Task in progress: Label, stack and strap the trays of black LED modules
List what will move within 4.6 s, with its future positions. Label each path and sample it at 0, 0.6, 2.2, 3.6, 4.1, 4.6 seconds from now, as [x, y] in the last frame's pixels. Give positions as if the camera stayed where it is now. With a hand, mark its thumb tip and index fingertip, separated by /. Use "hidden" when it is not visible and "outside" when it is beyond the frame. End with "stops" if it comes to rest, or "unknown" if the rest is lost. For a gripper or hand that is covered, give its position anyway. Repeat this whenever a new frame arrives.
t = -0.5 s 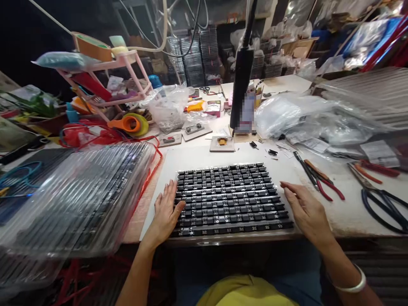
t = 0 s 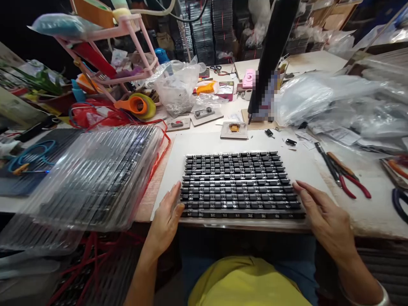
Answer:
flat brown stick tool: [340, 164] [340, 164] [344, 165] hidden [335, 160] [346, 171]
left hand: [180, 206]/[178, 186] [188, 213]/[182, 189] [194, 169]/[187, 153] [182, 156]/[183, 152] unknown
right hand: [302, 198]/[297, 186] [297, 192]/[290, 179] [357, 164]/[359, 168] [317, 161]/[323, 166] [336, 161]/[338, 161] [369, 170]/[347, 157]

